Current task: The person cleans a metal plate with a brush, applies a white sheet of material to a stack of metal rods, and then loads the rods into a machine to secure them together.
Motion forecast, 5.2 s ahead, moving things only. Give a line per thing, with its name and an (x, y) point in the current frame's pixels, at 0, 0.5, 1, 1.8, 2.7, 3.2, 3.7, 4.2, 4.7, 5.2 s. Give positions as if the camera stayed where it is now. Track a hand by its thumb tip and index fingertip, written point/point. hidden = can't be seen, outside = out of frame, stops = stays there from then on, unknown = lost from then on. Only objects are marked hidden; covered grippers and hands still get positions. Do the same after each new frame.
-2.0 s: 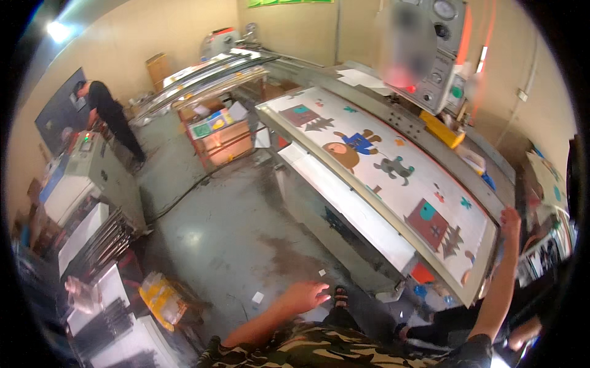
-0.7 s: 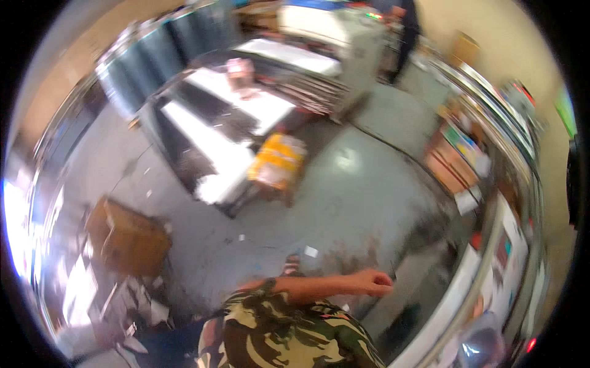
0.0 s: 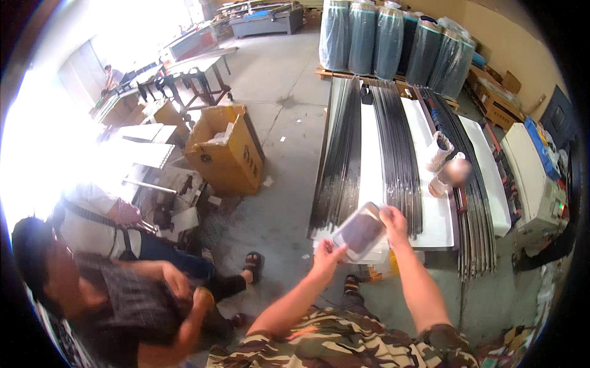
clear plastic container: (361, 236) (359, 217) (370, 205) (367, 213) stops
clear plastic lid: (360, 233) (357, 215) (359, 201) (416, 206) stops
brown cloth pad: (360, 233) (356, 216) (361, 208) (363, 219) (371, 209) (370, 206) (366, 218) (366, 214) (360, 209) (356, 204)
left hand: (345, 245)/(337, 246) (345, 210)/(334, 214) (345, 196)/(339, 195) (362, 216)/(361, 207) (372, 202)/(367, 197) (372, 207)/(366, 199) (364, 223)/(365, 213) (361, 219)/(360, 214) (354, 210)/(354, 201) (350, 193)/(353, 189)
right hand: (380, 213)/(382, 208) (368, 221)/(370, 220) (378, 208)/(378, 207) (370, 212)/(362, 199) (373, 203)/(373, 202) (374, 204)/(375, 203) (372, 215)/(371, 214) (376, 209)/(374, 207) (390, 191)/(368, 197) (389, 191)/(360, 197)

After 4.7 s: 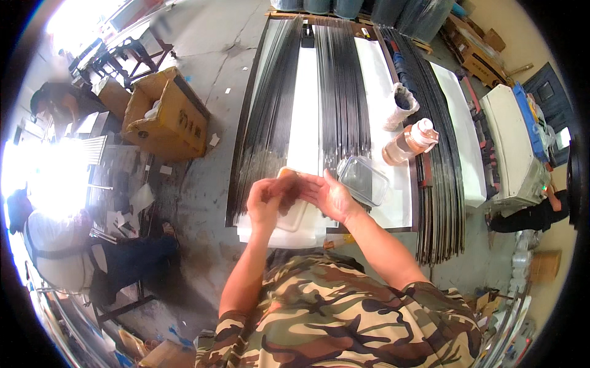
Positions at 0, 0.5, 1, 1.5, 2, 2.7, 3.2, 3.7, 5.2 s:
clear plastic container: (292, 204) (292, 204) (292, 204) (292, 204) (292, 204) (289, 197) (288, 197) (275, 199) hidden
clear plastic lid: (362, 180) (362, 180) (362, 180) (364, 177) (285, 192) (287, 194) (286, 195) (277, 197) hidden
brown cloth pad: (287, 190) (280, 185) (273, 188) (296, 186) (286, 198) (286, 198) (286, 198) hidden hidden
left hand: (279, 192)/(276, 182) (271, 173)/(276, 166) (263, 185)/(270, 180) (303, 195)/(300, 178) (281, 217)/(280, 214) (277, 217)/(267, 218) (271, 215)/(262, 218) (266, 205)/(241, 192) (485, 317)/(500, 306)
right hand: (321, 170)/(294, 176) (315, 174)/(283, 178) (275, 197)/(276, 172) (355, 193)/(355, 185) (311, 194)/(311, 189) (307, 172)/(310, 161) (310, 176)/(310, 169) (301, 170)/(300, 165) (457, 340)/(457, 340)

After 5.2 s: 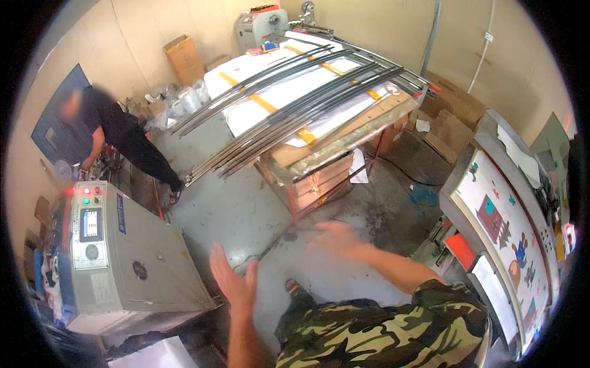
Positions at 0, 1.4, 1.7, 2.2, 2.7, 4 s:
bundle of dark metal rods: (318, 120) (321, 112) (317, 111) (300, 112) (154, 129) (165, 51)
left hand: (259, 262)/(225, 243) (240, 204)/(236, 190) (244, 197)/(241, 184) (239, 209)/(239, 196) (183, 218)/(179, 203) (161, 112)/(162, 110)
right hand: (318, 243)/(318, 233) (374, 96)/(354, 100) (370, 89)/(349, 93) (372, 50)/(351, 52) (119, 19)/(143, 7) (167, 33)/(161, 36)

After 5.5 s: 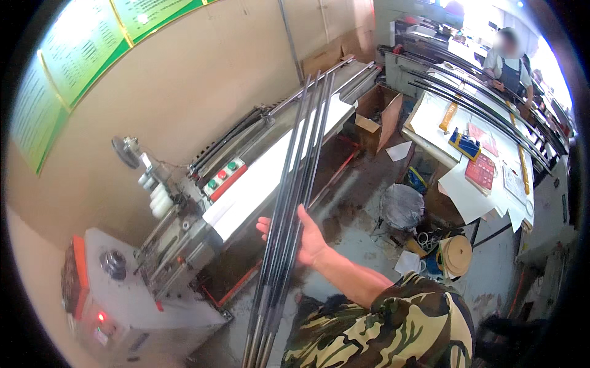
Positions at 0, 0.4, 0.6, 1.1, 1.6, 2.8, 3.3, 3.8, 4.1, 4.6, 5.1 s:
bundle of dark metal rods: (286, 225) (286, 193) (288, 190) (290, 188) (292, 213) (270, 216) (260, 227) (272, 216) stops
single dark metal rod: hidden hidden hidden hidden hidden hidden hidden (195, 206) (181, 188) stops
left hand: outside (181, 324)/(179, 319) (175, 306)/(173, 303) (171, 289)/(168, 284) (200, 283)/(198, 275) (185, 254)/(183, 257) (165, 255)/(165, 263) (168, 200)/(167, 202) (160, 196)/(159, 197) (161, 208)/(162, 209) (155, 203)/(160, 203)
right hand: (303, 203)/(269, 214) (290, 164)/(272, 173) (292, 158)/(275, 165) (292, 159)/(275, 163) (295, 158)/(292, 168) (249, 186)/(244, 170) (234, 200)/(235, 194) (191, 206)/(202, 201) (179, 187)/(189, 183) (182, 185)/(191, 183) (184, 185)/(192, 182)

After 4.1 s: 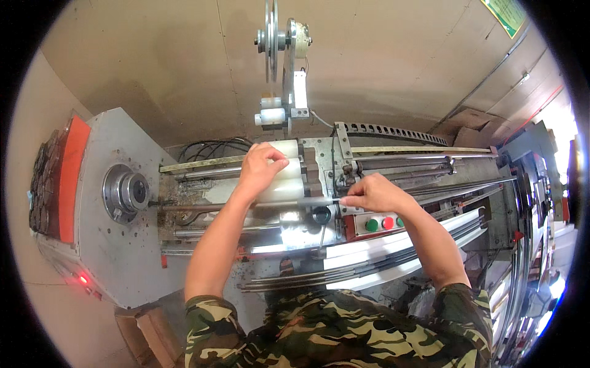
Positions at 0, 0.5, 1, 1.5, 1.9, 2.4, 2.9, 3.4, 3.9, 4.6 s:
single dark metal rod: (339, 201) (329, 181) (330, 181) (334, 179) (332, 174) (330, 176) (334, 174) (330, 174) (329, 176) (341, 172)
left hand: (284, 163)/(280, 160) (282, 194)/(280, 193) (272, 171)/(275, 169) (279, 186)/(280, 167) (270, 180)/(269, 177) (277, 182)/(276, 184) (289, 181)/(289, 168) (281, 193)/(285, 173) (282, 196)/(286, 180) (270, 195)/(280, 174)
right hand: (343, 203)/(354, 202) (333, 183)/(341, 184) (333, 182)/(339, 179) (333, 181)/(339, 176) (329, 181)/(334, 172) (325, 185)/(329, 176) (334, 180)/(338, 171) (320, 211)/(320, 193) (297, 235)/(307, 229) (293, 236)/(299, 230)

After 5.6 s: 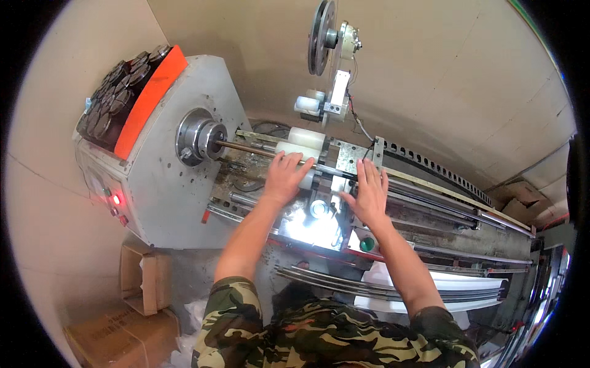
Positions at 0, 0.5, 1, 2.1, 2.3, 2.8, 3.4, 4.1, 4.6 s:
single dark metal rod: (346, 175) (359, 179) (384, 186) (384, 186) (384, 186) (384, 186) (362, 179) (354, 178) (364, 179)
left hand: (296, 182)/(312, 161) (296, 183)/(310, 159) (311, 189)/(303, 194) (310, 194)/(305, 200) (309, 194)/(304, 200) (309, 195)/(305, 201) (282, 182)/(302, 157) (290, 172)/(302, 158) (292, 172)/(303, 158)
right hand: (347, 192)/(359, 169) (458, 246)/(468, 243) (453, 221)/(459, 217) (456, 225)/(461, 221) (449, 232)/(453, 223) (454, 224)/(461, 222) (346, 246)/(345, 233) (325, 246)/(331, 216) (417, 214)/(434, 190)

